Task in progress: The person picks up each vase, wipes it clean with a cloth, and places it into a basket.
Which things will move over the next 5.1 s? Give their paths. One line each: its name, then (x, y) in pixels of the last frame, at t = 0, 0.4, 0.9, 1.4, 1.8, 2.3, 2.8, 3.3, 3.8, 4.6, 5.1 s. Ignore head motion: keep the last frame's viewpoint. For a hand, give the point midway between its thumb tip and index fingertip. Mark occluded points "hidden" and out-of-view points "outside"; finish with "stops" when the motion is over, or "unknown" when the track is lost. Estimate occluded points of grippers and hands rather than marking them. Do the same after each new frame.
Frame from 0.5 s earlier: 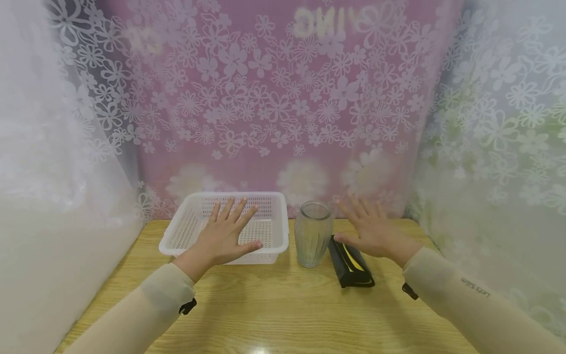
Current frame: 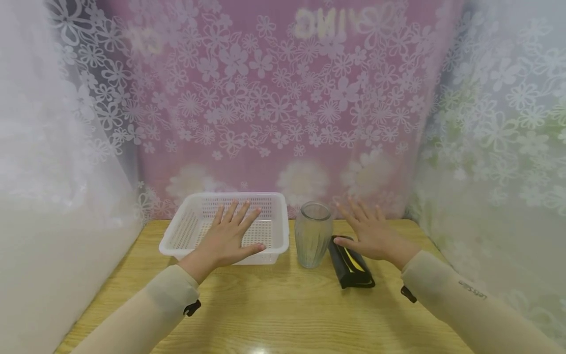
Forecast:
left hand: (268, 227) (271, 229) (278, 230) (281, 228) (285, 226) (292, 222) (303, 216) (310, 210) (314, 206) (321, 208) (321, 210)
right hand: (341, 220) (340, 225) (340, 232) (341, 235) (341, 236) (342, 236) (343, 236) (341, 239) (339, 241) (337, 245) (342, 242)

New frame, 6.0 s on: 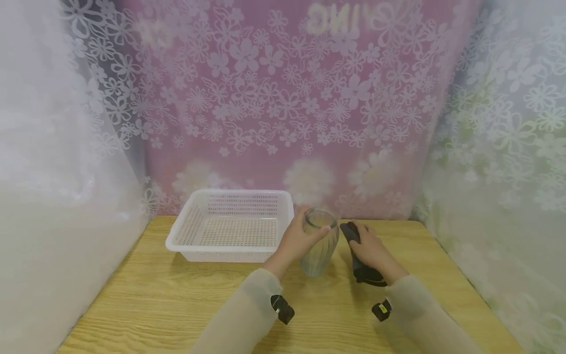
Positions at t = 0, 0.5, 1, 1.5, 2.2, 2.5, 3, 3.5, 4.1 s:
folded dark gray and yellow cloth: (363, 256) (363, 250) (360, 246) (351, 242) (339, 243) (337, 243) (338, 245) (339, 246) (338, 251)
right hand: (357, 228) (361, 222) (362, 217) (358, 217) (347, 224) (346, 223) (348, 223) (351, 223) (353, 225)

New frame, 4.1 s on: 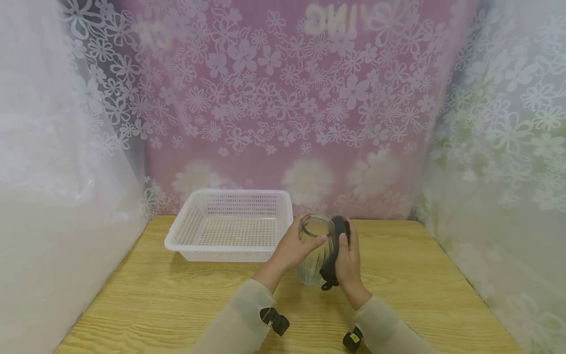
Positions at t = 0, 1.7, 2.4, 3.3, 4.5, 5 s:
folded dark gray and yellow cloth: (336, 251) (333, 271) (350, 247) (340, 237) (338, 242) (336, 248)
right hand: (351, 225) (339, 237) (370, 217) (353, 213) (351, 216) (353, 221)

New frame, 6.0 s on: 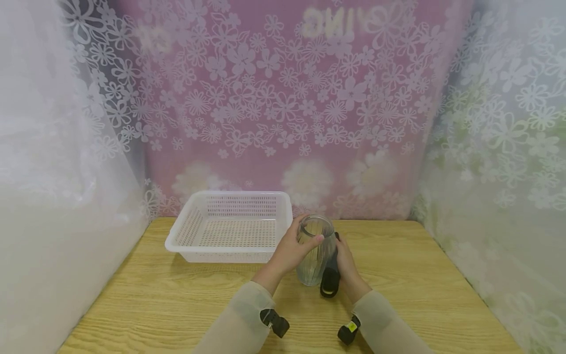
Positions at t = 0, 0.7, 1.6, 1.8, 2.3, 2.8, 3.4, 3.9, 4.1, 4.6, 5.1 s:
folded dark gray and yellow cloth: (333, 265) (332, 269) (343, 253) (345, 249) (346, 243) (345, 236) (334, 237) (333, 239) (334, 239) (335, 240) (337, 243)
right hand: (338, 233) (335, 236) (352, 225) (357, 220) (358, 210) (356, 208) (343, 214) (343, 214) (344, 214) (345, 213) (349, 214)

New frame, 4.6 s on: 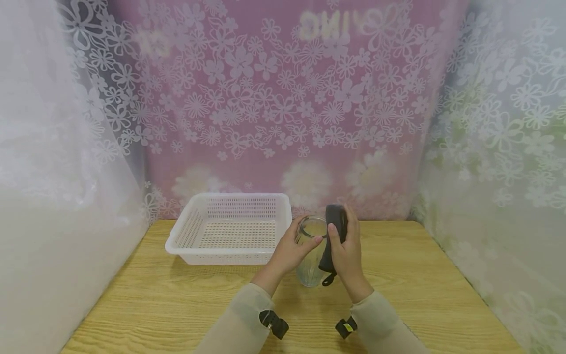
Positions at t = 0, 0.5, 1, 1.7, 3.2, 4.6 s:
folded dark gray and yellow cloth: (333, 240) (335, 243) (336, 246) (335, 253) (333, 268) (344, 247)
right hand: (343, 214) (347, 214) (349, 217) (349, 223) (334, 236) (354, 215)

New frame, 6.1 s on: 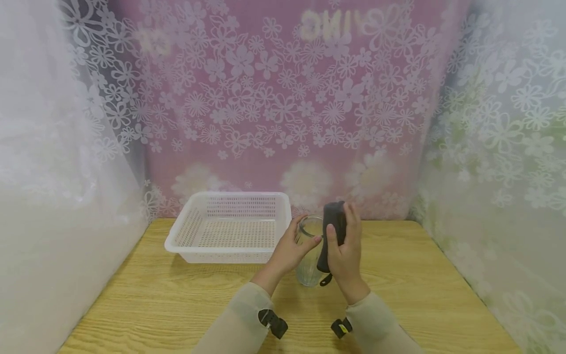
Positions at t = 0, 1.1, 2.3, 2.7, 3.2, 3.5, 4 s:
folded dark gray and yellow cloth: (332, 238) (334, 242) (333, 257) (332, 262) (331, 265) stops
right hand: (343, 215) (348, 214) (343, 226) (341, 230) (338, 233) stops

